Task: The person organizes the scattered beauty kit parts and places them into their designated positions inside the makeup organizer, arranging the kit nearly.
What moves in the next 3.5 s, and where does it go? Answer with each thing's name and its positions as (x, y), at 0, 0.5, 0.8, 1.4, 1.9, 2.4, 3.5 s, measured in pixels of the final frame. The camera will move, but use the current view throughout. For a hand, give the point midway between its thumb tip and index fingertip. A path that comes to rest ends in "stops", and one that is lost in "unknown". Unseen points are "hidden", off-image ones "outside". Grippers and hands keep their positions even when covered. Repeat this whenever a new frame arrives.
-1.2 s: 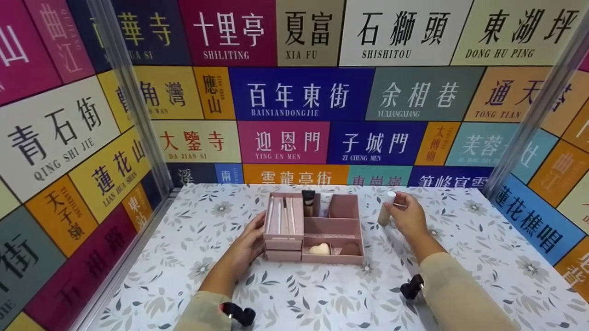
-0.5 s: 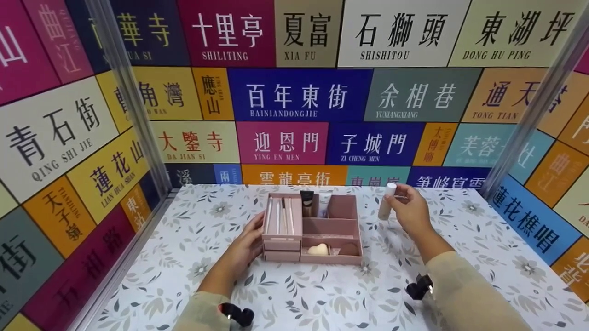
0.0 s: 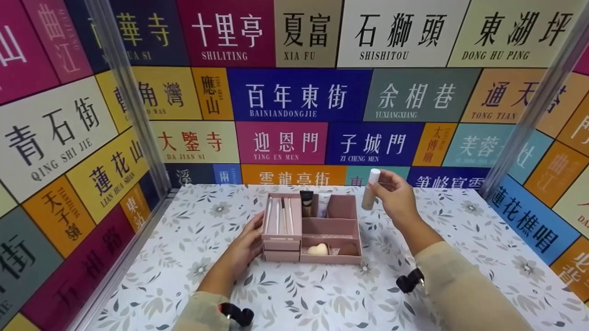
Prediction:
beige foundation bottle with white cap: (371, 189) (353, 184) (349, 191) (345, 202) (341, 207) stops
right hand: (377, 173) (359, 169) (355, 174) (351, 186) (347, 195) (348, 198) (374, 200)

